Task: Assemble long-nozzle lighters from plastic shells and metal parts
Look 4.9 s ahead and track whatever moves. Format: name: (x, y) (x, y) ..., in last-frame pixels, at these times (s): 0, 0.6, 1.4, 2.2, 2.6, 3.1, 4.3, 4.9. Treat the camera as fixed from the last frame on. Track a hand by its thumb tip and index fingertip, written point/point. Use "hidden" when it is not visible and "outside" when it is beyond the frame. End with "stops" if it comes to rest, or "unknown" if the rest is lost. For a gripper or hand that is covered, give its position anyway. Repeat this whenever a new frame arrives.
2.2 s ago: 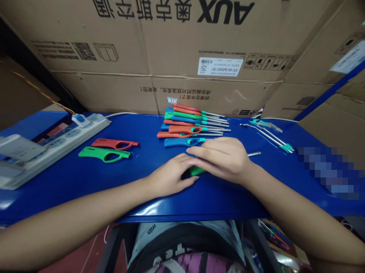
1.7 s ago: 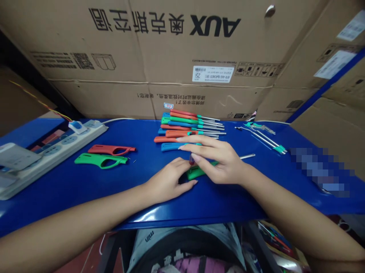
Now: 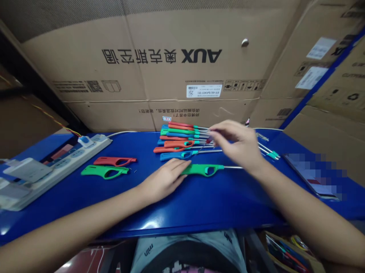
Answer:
green long-nozzle lighter: (204, 170) (189, 121) (187, 122) stops
green shell half (base): (105, 171) (105, 171) (105, 171) (105, 171) (102, 172) (119, 166) (196, 183) (197, 178)
metal nozzle tube with teal tip: (267, 152) (267, 152) (267, 152) (267, 152) (267, 152) (267, 152) (267, 152) (249, 143)
short red wire: (210, 141) (219, 140) (224, 139) stops
left hand: (185, 175)/(194, 163) (173, 121)/(174, 117) (166, 117)/(167, 115) (112, 162)/(121, 152) (104, 170)/(112, 163) (118, 170)/(126, 160) (190, 171)/(190, 162) (190, 184)/(190, 176)
right hand: (211, 135)/(208, 136) (234, 135)/(232, 137) (228, 139)/(224, 137) (236, 134)/(233, 134) (235, 134)/(232, 133) (227, 135)/(225, 131) (203, 169)/(216, 172) (253, 145)/(253, 144)

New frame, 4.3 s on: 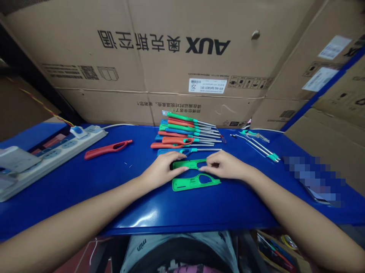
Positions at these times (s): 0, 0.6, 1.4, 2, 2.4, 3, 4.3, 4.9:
green shell half (base): (194, 182) (195, 177) (183, 174) (182, 175) (182, 174) (180, 175) (178, 175) (177, 178)
green shell half (cover): (189, 164) (180, 160) stops
metal nozzle tube with teal tip: (262, 150) (250, 143) (202, 150) (212, 168) (212, 175) (209, 175) (208, 171) (208, 169)
left hand: (189, 169)/(189, 160) (188, 183)/(187, 174) (181, 162)/(185, 144) (181, 165)/(182, 166) (177, 169)/(181, 170) (176, 170)/(178, 173) (183, 166)/(185, 165) (181, 168)/(182, 167)
right hand: (201, 168)/(215, 172) (254, 146)/(254, 145) (208, 154)/(206, 152) (208, 174)/(207, 173) (206, 181)/(205, 178) (205, 176)/(208, 179) (193, 179)/(191, 175) (192, 177)/(193, 177)

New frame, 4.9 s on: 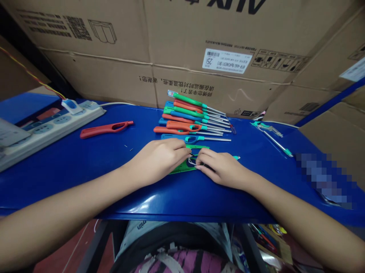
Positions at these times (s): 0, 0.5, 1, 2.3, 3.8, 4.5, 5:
green shell half (base): (184, 168) (182, 168) (181, 174) (193, 173) (192, 166) stops
left hand: (188, 156)/(188, 156) (182, 160)/(181, 161) (181, 164)/(183, 166) (185, 181)/(188, 173) (181, 171)/(187, 165) (183, 170)/(187, 168) (182, 170)/(190, 165)
right hand: (198, 167)/(198, 167) (202, 167)/(199, 167) (204, 177)/(202, 174) (204, 173)/(206, 170) (207, 170)/(209, 170) (200, 161)/(199, 163) (199, 162)/(199, 164)

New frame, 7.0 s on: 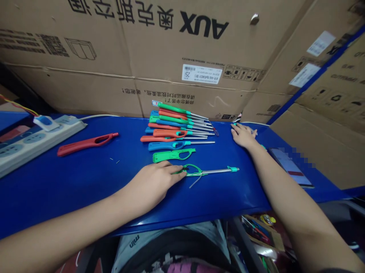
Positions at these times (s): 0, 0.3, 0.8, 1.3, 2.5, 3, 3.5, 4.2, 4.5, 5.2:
green shell half (base): (184, 171) (184, 172) (184, 173) (184, 174) (184, 173) (183, 173) (180, 175) (176, 177) stops
metal nozzle tube with teal tip: (219, 171) (219, 172) (219, 172) (219, 172) (219, 172) (219, 172) (218, 173) (213, 167) stops
small teal trigger: (234, 124) (234, 128) (229, 130) (231, 131) (219, 159) (212, 155) (200, 161) (184, 172) stops
left hand: (168, 180)/(187, 175) (167, 177)/(184, 171) (177, 182)/(185, 174) (180, 179)/(187, 175) (181, 175)/(187, 171) (181, 176)/(187, 171) (178, 178)/(184, 172) (174, 180)/(180, 172) stops
right hand: (232, 130)/(230, 126) (232, 131)/(230, 128) (231, 131)/(228, 129) (229, 132)/(229, 131) (208, 159)/(215, 150) (208, 151)/(209, 149) (205, 163)/(207, 162) (192, 173)/(193, 176) (190, 174)/(193, 178) (196, 173)/(194, 177)

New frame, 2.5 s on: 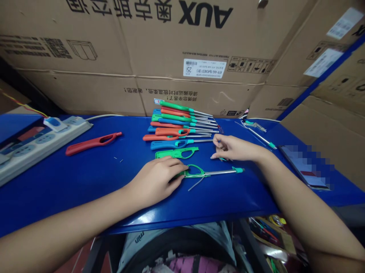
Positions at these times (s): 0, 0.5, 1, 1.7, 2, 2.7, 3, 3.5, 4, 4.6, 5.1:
green shell half (base): (186, 172) (185, 173) (182, 175) (178, 176) stops
metal nozzle tube with teal tip: (222, 172) (223, 172) (222, 173) (216, 166) (215, 166) (216, 166) (215, 165) (212, 168) (209, 170) (207, 171) hidden
small teal trigger: (222, 159) (216, 154) (202, 160) (186, 171) stops
left hand: (183, 175)/(190, 170) (183, 175)/(190, 170) (179, 178)/(186, 172) (176, 180)/(182, 172) stops
right hand: (211, 158)/(219, 148) (211, 150)/(213, 147) (208, 162)/(210, 162) (194, 173)/(195, 176) (193, 174)/(195, 177) (198, 172)/(197, 176) (201, 174)/(195, 179) (198, 176)/(194, 175) (209, 171)/(209, 172) (207, 172)/(211, 176) (191, 175)/(194, 176)

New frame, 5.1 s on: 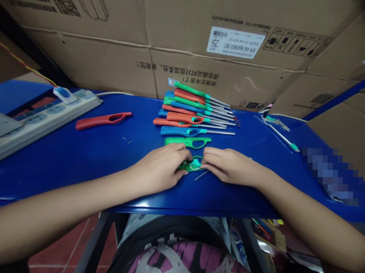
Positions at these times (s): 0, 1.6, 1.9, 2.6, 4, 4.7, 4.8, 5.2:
green shell half (base): (188, 166) (196, 162) (195, 162) (191, 163) stops
metal nozzle tube with teal tip: hidden (233, 160) (234, 159) (236, 159) (230, 164) (231, 163) (228, 164) (226, 165)
clear gas cartridge: (283, 124) hidden (279, 116) (231, 110) (196, 141) (192, 142) (191, 143) (190, 155)
left hand: (184, 170)/(190, 162) (186, 167)/(193, 158) (187, 168)/(188, 162) (201, 153)/(202, 135) (196, 141)/(195, 152) (195, 144)/(194, 151) (197, 146)/(194, 151) (195, 168)/(192, 159)
right hand: (202, 166)/(204, 168) (271, 129)/(274, 128) (274, 120)/(271, 118) (229, 120)/(230, 117) (222, 168)/(223, 163) (206, 176)/(204, 171) (212, 170)/(210, 164) (223, 169)/(228, 168)

